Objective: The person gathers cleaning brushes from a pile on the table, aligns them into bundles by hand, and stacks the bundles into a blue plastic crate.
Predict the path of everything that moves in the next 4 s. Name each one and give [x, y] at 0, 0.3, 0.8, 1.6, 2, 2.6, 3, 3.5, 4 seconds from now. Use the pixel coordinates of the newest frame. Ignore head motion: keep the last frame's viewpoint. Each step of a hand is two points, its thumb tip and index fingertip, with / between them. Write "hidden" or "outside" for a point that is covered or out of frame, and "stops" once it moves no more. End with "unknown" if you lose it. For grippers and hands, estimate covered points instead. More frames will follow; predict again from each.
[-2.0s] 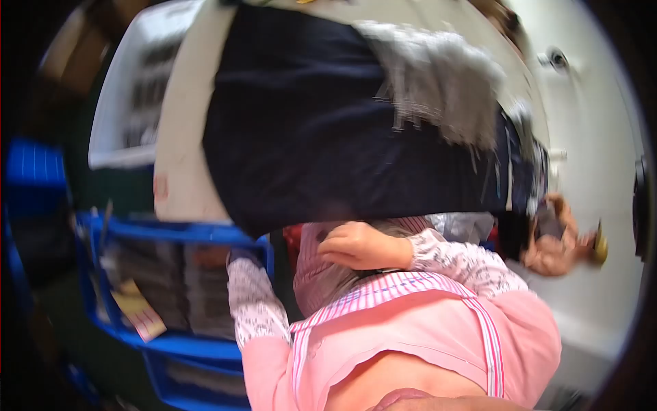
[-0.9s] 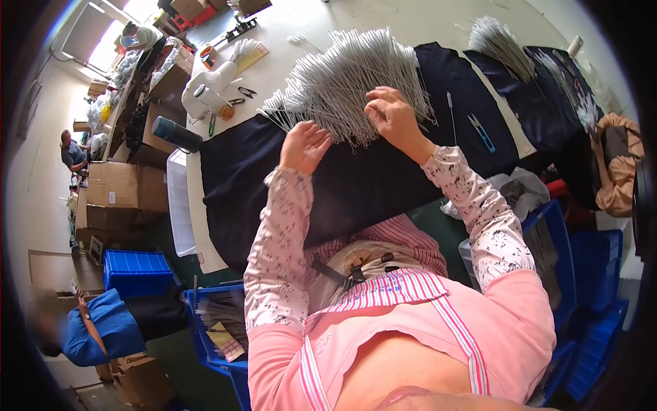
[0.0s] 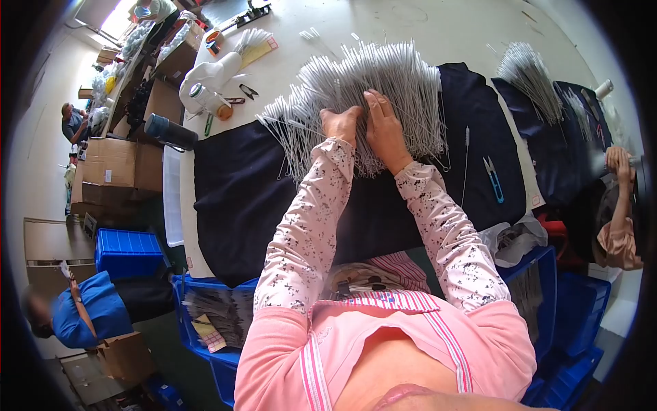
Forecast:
bundle of white cleaning brushes: [344, 115] [340, 113] [323, 125] [308, 140] [266, 177] [237, 227] [246, 240] [242, 245] [258, 241]
left hand: [356, 109]/[335, 110] [353, 106]/[349, 104] [329, 108]/[329, 106] [314, 126]/[315, 120] [274, 165]/[263, 159] [249, 221]/[233, 208] [243, 232]/[235, 217] [236, 242]/[238, 224] [262, 231]/[228, 228]
right hand: [371, 113]/[368, 94] [371, 111]/[371, 97] [347, 131]/[338, 108] [330, 129]/[328, 121] [337, 143]/[333, 132] [320, 163]/[320, 167] [281, 205]/[303, 212] [265, 242]/[268, 255] [275, 262]/[278, 267]

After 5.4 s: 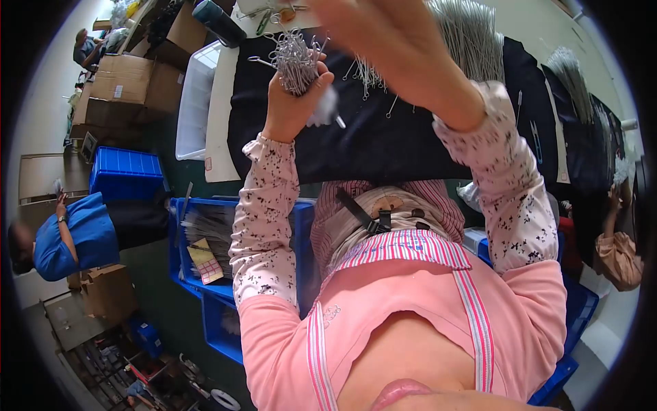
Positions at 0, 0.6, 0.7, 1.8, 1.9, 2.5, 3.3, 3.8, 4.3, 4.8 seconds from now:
bundle of white cleaning brushes: [304, 80] [313, 98] [313, 98] [312, 99] [323, 110] [352, 111] [332, 113] [335, 114] [334, 120] [338, 114]
left hand: [328, 78]/[323, 65] [321, 69]/[311, 51] [317, 70]/[309, 52] [343, 93]/[334, 77] [368, 142]/[361, 129] [370, 186]/[333, 138] [371, 164]/[356, 137] [361, 163]/[350, 142] [361, 165]/[344, 154] [367, 162]/[345, 146]
right hand: [306, 41]/[293, 37] [232, 97]/[213, 86] [252, 89]/[236, 81] [321, 20]/[312, 44] [359, 58]/[342, 89] [337, 129]/[331, 118] [358, 96]/[351, 93] [344, 111]/[343, 111] [350, 108]/[343, 109] [344, 110]/[331, 109]

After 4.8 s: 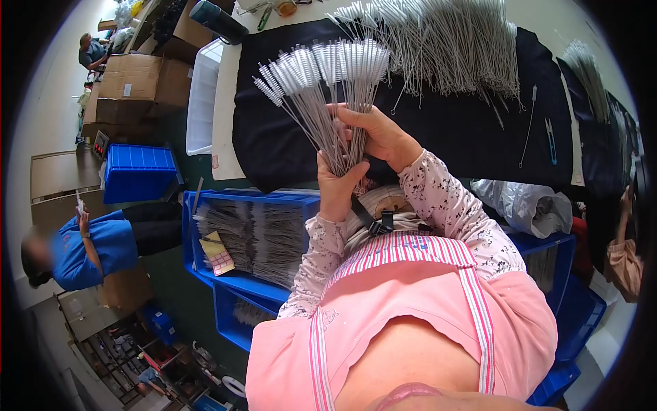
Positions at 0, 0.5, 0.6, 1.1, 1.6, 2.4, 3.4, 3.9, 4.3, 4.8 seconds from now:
bundle of white cleaning brushes: [335, 115] [338, 108] [343, 108] [349, 110] [312, 94] [271, 85] [271, 94] stops
thick bundle of white cleaning brushes: hidden hidden hidden hidden hidden hidden [482, 36] [468, 31] [483, 31] [472, 32]
left hand: [365, 164]/[344, 147] [371, 159]/[339, 151] [377, 163]/[342, 155] [379, 174]/[362, 162] [349, 143]/[340, 143] [288, 111]/[248, 108] [468, 76]/[466, 36] [463, 78]/[459, 39] [461, 77]/[457, 41] [458, 74]/[465, 49]
right hand: [339, 112]/[328, 110] [360, 105]/[341, 113] [366, 104]/[345, 116] [354, 110]/[327, 119] [376, 122]/[372, 115] [505, 50]/[510, 64] [472, 38]/[494, 36] [467, 35]/[480, 27] [473, 32]/[477, 31] [467, 39]/[478, 35]

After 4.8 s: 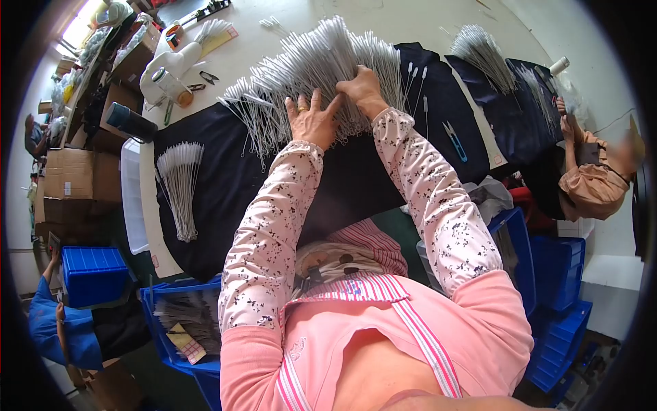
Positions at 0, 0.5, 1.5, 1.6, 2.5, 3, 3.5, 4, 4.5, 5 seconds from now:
thick bundle of white cleaning brushes: [344, 74] [322, 73] [234, 126] [196, 156] [271, 238] [259, 241] [234, 231] [248, 229] [221, 145] [217, 162]
left hand: [336, 123]/[337, 96] [347, 80]/[342, 79] [267, 109]/[241, 99] [220, 128]/[193, 121] [275, 255]/[291, 209] [266, 264]/[282, 212] [227, 220]/[248, 182] [221, 201]/[235, 185] [240, 204]/[229, 190] [247, 186]/[236, 174]
right hand: [339, 84]/[351, 74] [328, 91]/[334, 73] [326, 109]/[318, 98] [328, 121]/[318, 108] [240, 149]/[246, 163] [276, 21]/[265, 39] [271, 287]/[256, 257] [249, 248]/[216, 212] [199, 158]/[193, 145] [165, 240]/[120, 196]

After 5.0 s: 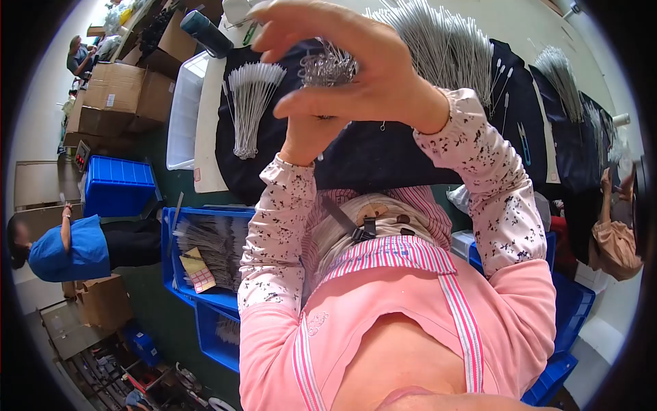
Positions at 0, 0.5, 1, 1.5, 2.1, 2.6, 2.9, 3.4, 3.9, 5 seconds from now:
thick bundle of white cleaning brushes: [326, 74] [318, 99] [319, 103] [354, 151] [345, 142] [336, 178] [342, 177] [342, 179] [347, 178] [354, 178]
left hand: [352, 107]/[344, 91] [342, 80]/[329, 62] [330, 79]/[318, 60] [386, 199]/[392, 187] [353, 220]/[370, 200] [370, 210]/[369, 198] [359, 204]/[359, 183] [336, 202]/[351, 188] [339, 201]/[351, 189] [349, 213]/[355, 193]
right hand: [286, 108]/[265, 29] [261, 72]/[246, 58] [286, 89]/[290, 76] [376, 104]/[358, 135] [337, 162]/[326, 148] [340, 187]/[329, 170] [361, 159]/[349, 159] [357, 166]/[354, 167] [358, 171]/[355, 169] [374, 164]/[358, 165]

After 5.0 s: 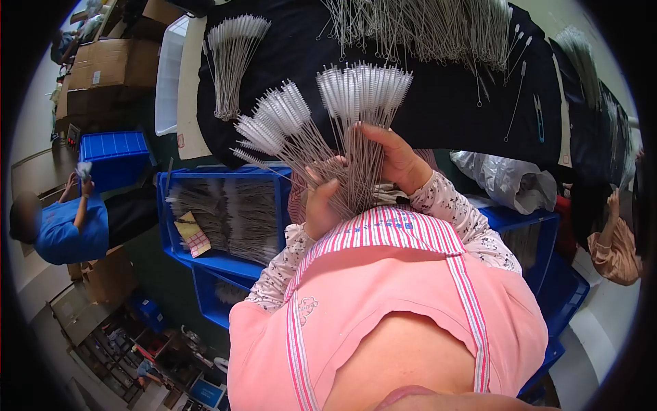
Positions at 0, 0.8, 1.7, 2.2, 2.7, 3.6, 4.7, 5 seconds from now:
thick bundle of white cleaning brushes: [341, 142] [350, 142] [356, 136] [260, 99] [226, 66] [212, 65] [155, 99] [227, 76]
left hand: [334, 183]/[343, 159] [345, 181]/[349, 157] [377, 192]/[386, 178] [301, 133]/[293, 132] [235, 82]/[217, 87] [215, 70]/[223, 73] [155, 59]/[170, 33] [209, 45]/[220, 20]
right hand: [365, 127]/[347, 126] [373, 116]/[345, 122] [381, 157]/[324, 139] [300, 90]/[282, 105] [238, 70]/[245, 75] [226, 56]/[220, 77] [131, 114]/[160, 72] [171, 72]/[199, 54]

